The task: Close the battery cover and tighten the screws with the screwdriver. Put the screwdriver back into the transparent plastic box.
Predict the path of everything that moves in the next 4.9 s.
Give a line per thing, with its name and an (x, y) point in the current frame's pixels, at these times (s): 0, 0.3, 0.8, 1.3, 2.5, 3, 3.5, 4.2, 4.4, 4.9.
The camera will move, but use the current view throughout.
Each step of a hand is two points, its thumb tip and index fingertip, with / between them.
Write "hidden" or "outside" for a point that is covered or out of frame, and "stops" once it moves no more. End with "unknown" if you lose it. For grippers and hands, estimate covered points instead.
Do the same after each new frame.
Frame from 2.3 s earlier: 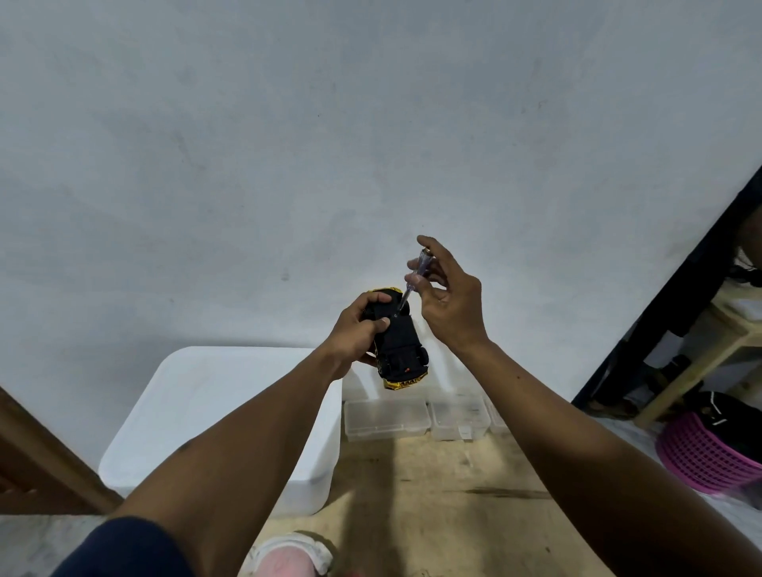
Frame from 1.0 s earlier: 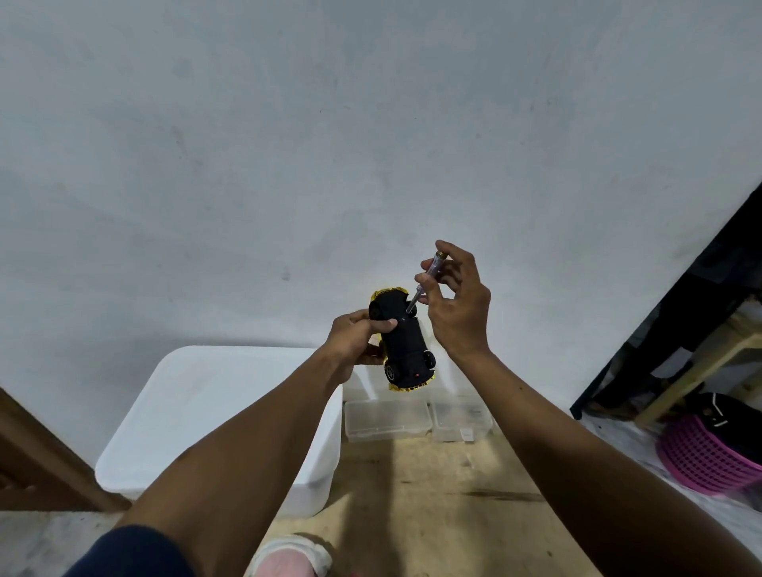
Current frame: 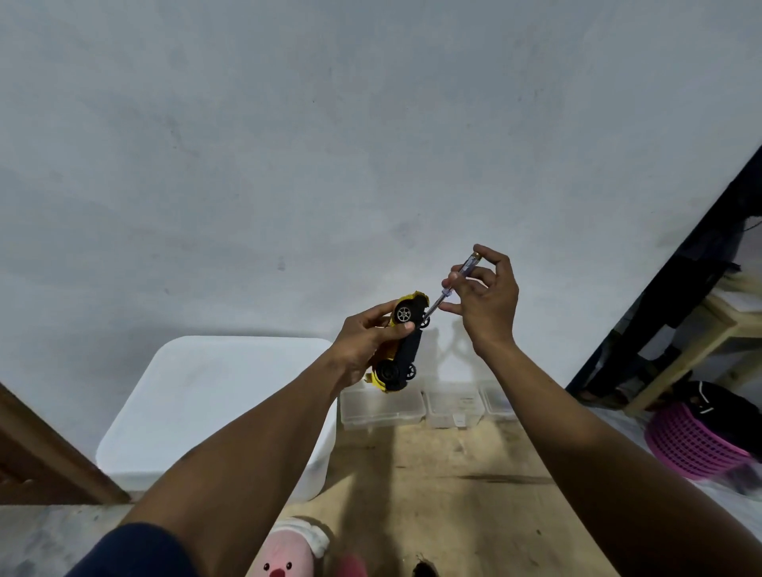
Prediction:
gold toy car: (400, 343) (408, 353) (423, 376) (419, 438) (391, 489) stops
small clear-handled screwdriver: (452, 283) (462, 297) (473, 322) (477, 365) (442, 388) (403, 403) (401, 404) (398, 418) (380, 415) hidden
left hand: (413, 330)/(409, 306) (425, 344)/(417, 315) (433, 370)/(428, 337) (440, 430)/(421, 390) (400, 446)/(384, 414) (374, 408)/(371, 382) (370, 419)/(374, 400) (373, 398)/(381, 386) (376, 391)/(380, 380) (379, 402)/(382, 384)
right hand: (451, 276)/(472, 251) (462, 289)/(483, 265) (472, 315)/(491, 292) (478, 358)/(482, 333) (439, 391)/(431, 372) (403, 420)/(398, 395) (407, 425)/(396, 397) (405, 422)/(393, 413) (393, 423)/(374, 409) (406, 398)/(394, 393)

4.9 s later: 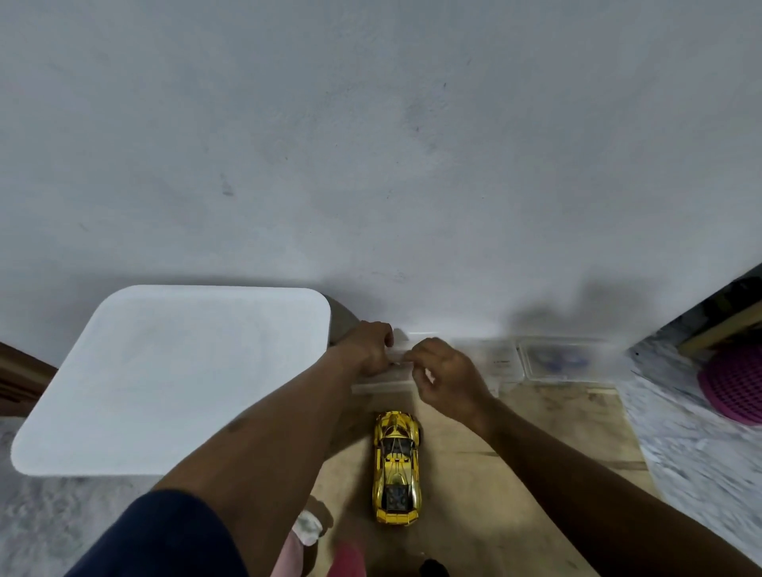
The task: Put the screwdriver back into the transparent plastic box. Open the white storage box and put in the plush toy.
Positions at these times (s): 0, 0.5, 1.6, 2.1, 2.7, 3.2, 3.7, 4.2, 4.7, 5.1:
white storage box lid: (185, 377) (185, 377) (185, 377) (185, 377) (201, 376) (188, 361) (461, 395) (587, 512) (569, 516) (565, 508)
left hand: (386, 366)/(391, 342) (377, 376)/(387, 354) (388, 337)/(382, 309) (121, 321)/(115, 303) (84, 337)/(92, 340) (60, 313)/(54, 317) (323, 331)/(317, 340) (502, 469)/(475, 460) (495, 471)/(466, 451) (430, 458)/(406, 457)
right hand: (419, 366)/(404, 358) (428, 389)/(419, 363) (457, 344)/(451, 331) (312, 332)/(330, 315) (284, 328)/(322, 334) (290, 312)/(332, 328) (554, 331)/(590, 350) (642, 452)/(682, 463) (625, 467)/(664, 464) (506, 460)/(505, 450)

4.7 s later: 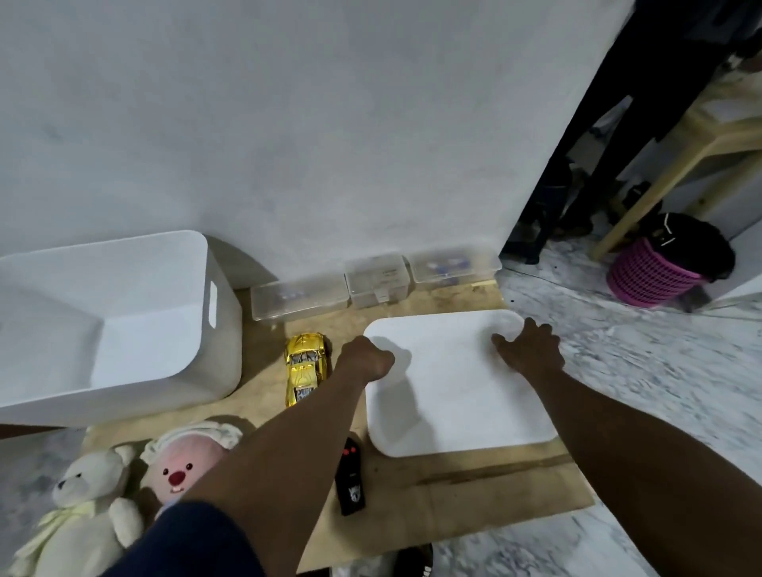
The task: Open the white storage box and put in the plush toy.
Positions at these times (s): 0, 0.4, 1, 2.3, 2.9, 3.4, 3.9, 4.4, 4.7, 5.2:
white teddy bear: (79, 519) (79, 519) (115, 526) outside outside (73, 333) (82, 347) stops
pink beaver plush in blue outfit: (187, 476) (187, 476) (190, 496) outside (63, 311) (168, 325) (193, 330) stops
bright pink dolphin plush: (279, 474) (279, 474) (279, 474) (279, 474) (279, 474) (279, 474) (279, 474) (279, 474) (279, 484) (257, 435)
black remote control: (350, 475) (350, 475) (350, 475) (350, 475) (350, 475) (350, 475) (350, 475) (350, 475) (347, 478) (348, 407)
left hand: (387, 357)/(367, 351) (317, 351)/(302, 358) (118, 469)/(114, 443) outside outside (33, 299)/outside (73, 316)/(71, 298) (199, 386)/(207, 384) (282, 484)/(266, 448) (270, 452)/(250, 421)
right hand: (496, 334)/(528, 327) (387, 341)/(387, 335) (153, 475)/(200, 424) outside outside (83, 287)/(122, 240) (119, 268)/(134, 254) (291, 384)/(295, 370) (306, 480)/(333, 440) (313, 412)/(329, 396)

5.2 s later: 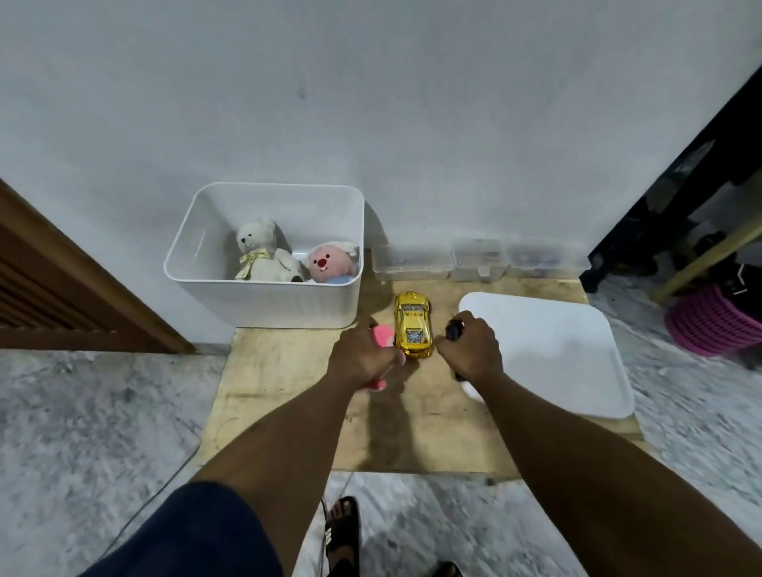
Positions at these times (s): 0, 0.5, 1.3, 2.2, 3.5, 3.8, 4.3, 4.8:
white storage box lid: (548, 355) (548, 355) (548, 355) (539, 357) (544, 322) (540, 273) (412, 223) (291, 240)
bright pink dolphin plush: (380, 353) (305, 210) (289, 252) (289, 252) (289, 252) (289, 252) hidden hidden
black remote control: (456, 346) (377, 212) (319, 295) (319, 295) (319, 295) (319, 295) hidden hidden
left hand: (405, 358)/(387, 335) (325, 206)/(305, 188) (277, 228)/(259, 209) (493, 290)/(482, 291) (480, 273)/(472, 272) (452, 217)/(447, 212) (301, 176)/(305, 164) (181, 200)/(191, 193)
right hand: (437, 339)/(450, 330) (356, 211)/(368, 180) (308, 227)/(323, 206) (600, 317)/(604, 309) (614, 291)/(635, 303) unknown

